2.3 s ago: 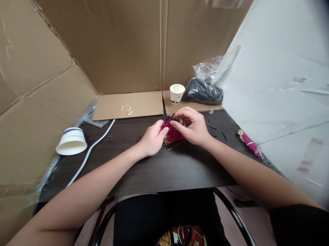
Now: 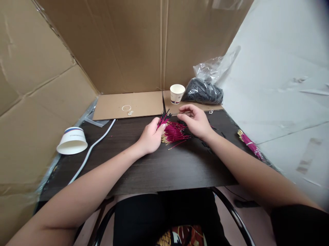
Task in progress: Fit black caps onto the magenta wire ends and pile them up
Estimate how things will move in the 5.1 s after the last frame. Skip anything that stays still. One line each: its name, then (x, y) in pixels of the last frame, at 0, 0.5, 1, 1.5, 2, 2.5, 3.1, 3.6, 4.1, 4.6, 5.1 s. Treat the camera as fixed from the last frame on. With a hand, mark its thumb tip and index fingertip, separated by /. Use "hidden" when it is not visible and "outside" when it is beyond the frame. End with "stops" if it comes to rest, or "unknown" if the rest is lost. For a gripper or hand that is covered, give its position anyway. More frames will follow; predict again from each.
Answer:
bunch of black-capped magenta wires: (164, 124) (162, 123) (160, 120) (158, 119) (158, 118) (156, 120) (148, 116) (156, 120) (163, 121) (156, 120) (162, 123)
right hand: (178, 115)/(180, 112) (174, 119)/(175, 118) (178, 113)/(183, 115) (177, 120)/(180, 117) (162, 135)/(163, 135) (165, 139)/(169, 142) (168, 140)/(172, 142) (172, 125)/(176, 128) (173, 122)/(175, 126) (168, 131)/(169, 132) (163, 135)/(165, 136)

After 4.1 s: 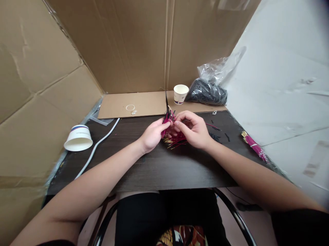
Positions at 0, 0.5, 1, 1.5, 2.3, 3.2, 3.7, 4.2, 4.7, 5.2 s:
bunch of black-capped magenta wires: (167, 121) (160, 119) (166, 122) (164, 122) (151, 114) (153, 118) (148, 118) (149, 123) (143, 118) (156, 135)
left hand: (172, 122)/(173, 125) (162, 115)/(165, 118) (169, 118)/(171, 123) (166, 117)/(169, 122) (158, 112)/(155, 116) (162, 118)/(160, 116) (160, 118)/(152, 116) (163, 120)/(153, 126) (153, 106)/(147, 123) (155, 100)/(149, 120)
right hand: (177, 122)/(179, 126) (171, 131)/(172, 131) (166, 135)/(168, 135) (171, 130)/(171, 132) (171, 135)/(170, 132) (170, 137)/(170, 138) (169, 139)/(170, 140) (170, 140)/(170, 141) (169, 140)/(170, 142) (158, 147)/(163, 138)

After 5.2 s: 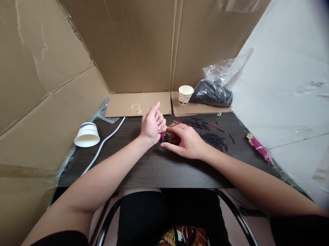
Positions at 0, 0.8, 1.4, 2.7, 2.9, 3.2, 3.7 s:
bunch of black-capped magenta wires: (161, 133) (166, 129) (169, 119) (155, 115) (151, 114) (165, 120) (169, 123)
left hand: (160, 99)/(154, 119) (168, 102)/(162, 124) (182, 117)/(182, 128) (161, 109)/(160, 117) (155, 103)/(155, 114) (169, 110)/(166, 124) (176, 114)/(173, 127)
right hand: (163, 145)/(167, 137) (166, 136)/(170, 140) (171, 131)/(170, 139) (172, 139)/(171, 136) (171, 138)/(170, 136) (170, 133)/(168, 126) (171, 133)/(175, 141)

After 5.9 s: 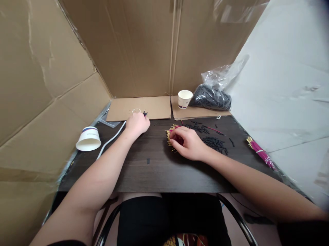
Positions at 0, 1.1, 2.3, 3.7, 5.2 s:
single black-capped magenta wire: hidden (155, 123) (158, 126) (152, 115) hidden
left hand: (147, 118)/(142, 120) (147, 117)/(142, 120) (158, 128)/(154, 126) (147, 123)/(146, 127) (147, 122)/(144, 126)
right hand: (172, 141)/(173, 142) (189, 127)/(189, 128) (182, 133)/(185, 135) stops

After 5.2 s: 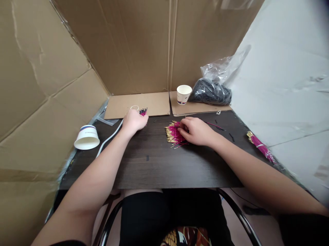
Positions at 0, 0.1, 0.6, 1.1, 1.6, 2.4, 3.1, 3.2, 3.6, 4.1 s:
left hand: (145, 119)/(142, 123) (147, 118)/(143, 123) (149, 114)/(136, 119) (147, 116)/(142, 119) (146, 117)/(143, 121) (134, 110)/(134, 112) (138, 110)/(139, 109) (150, 114)/(149, 116) (157, 120)/(157, 119) (176, 126)/(174, 122)

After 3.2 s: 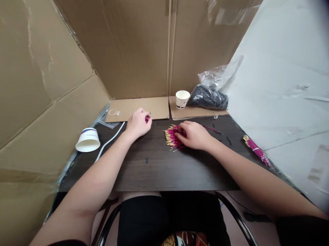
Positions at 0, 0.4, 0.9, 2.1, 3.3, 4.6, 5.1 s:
single magenta wire: (213, 130) (213, 130) (213, 130) (213, 130) (213, 130) (215, 123) (200, 122)
left hand: (150, 118)/(149, 120) (157, 124)/(157, 122) (175, 129)/(174, 125) (171, 134)/(171, 134) (171, 131)/(171, 130) (180, 150)/(176, 125) (180, 154)/(176, 123)
right hand: (177, 134)/(182, 135) (180, 131)/(183, 134) (177, 129)/(177, 132) (180, 131)/(182, 133) (180, 127)/(182, 129) (217, 126)/(215, 126) (201, 124)/(202, 126)

